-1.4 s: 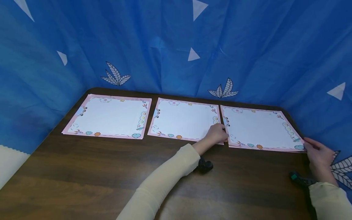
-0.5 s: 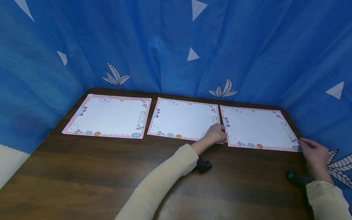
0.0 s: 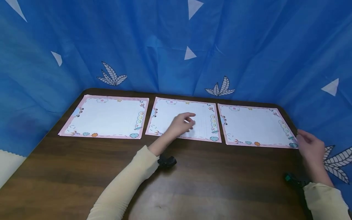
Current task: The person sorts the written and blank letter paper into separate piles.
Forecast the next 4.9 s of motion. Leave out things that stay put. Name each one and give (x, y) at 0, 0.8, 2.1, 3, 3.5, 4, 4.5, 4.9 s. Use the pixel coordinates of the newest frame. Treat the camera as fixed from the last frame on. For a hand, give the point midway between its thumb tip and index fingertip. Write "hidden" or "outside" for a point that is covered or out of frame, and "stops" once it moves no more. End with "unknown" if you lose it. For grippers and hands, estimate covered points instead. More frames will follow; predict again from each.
left hand: (196, 119) (148, 113) stops
right hand: (305, 133) (227, 117) (215, 129) unknown

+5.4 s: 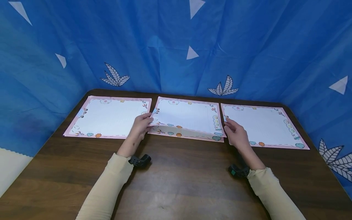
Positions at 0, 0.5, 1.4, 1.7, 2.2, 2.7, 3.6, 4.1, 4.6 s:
pink-bordered letter paper: (187, 114) (187, 114) (188, 118) (190, 117) (196, 115) (215, 116) (253, 119) (262, 122) (262, 124)
left hand: (151, 116) (150, 116) (153, 117) (154, 117) (160, 116) (178, 116) (218, 122) (229, 125) (229, 126)
right hand: (226, 123) (225, 124) (225, 124) (228, 122) (236, 120) (257, 120) (302, 128) (312, 131) (310, 132)

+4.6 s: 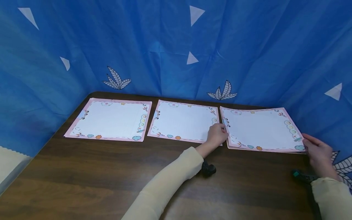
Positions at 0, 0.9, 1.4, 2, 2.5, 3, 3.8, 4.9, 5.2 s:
left hand: (228, 130) (228, 137) (227, 136) (185, 114) (154, 113) (152, 116) (153, 115) stops
right hand: (308, 137) (308, 138) (309, 140) (292, 130) (233, 123) (215, 130) unknown

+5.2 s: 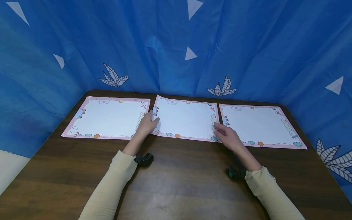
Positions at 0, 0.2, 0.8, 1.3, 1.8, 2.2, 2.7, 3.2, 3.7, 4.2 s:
pink-bordered letter paper: (185, 118) (185, 118) (184, 119) (185, 118) (185, 118) (185, 118) (185, 117) (184, 115) (184, 109) (185, 110)
left hand: (154, 114) (153, 112) (151, 112) (152, 114) (154, 116) (155, 115) (154, 114) (151, 111) (148, 109) (148, 108)
right hand: (215, 128) (215, 128) (215, 128) (215, 128) (214, 128) (215, 128) (214, 128) (215, 127) (219, 124) (223, 119)

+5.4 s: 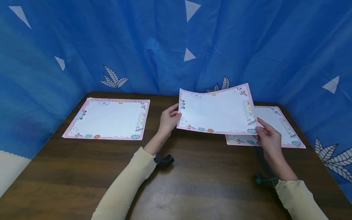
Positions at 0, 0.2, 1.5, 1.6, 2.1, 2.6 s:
pink-bordered letter paper: (216, 112) (225, 110) (258, 121) (258, 122) (257, 124) (255, 124)
left hand: (179, 108) (188, 108) (224, 123) (224, 123) (224, 125) (224, 128)
right hand: (260, 122) (271, 122) (306, 132) (305, 132) (306, 135) unknown

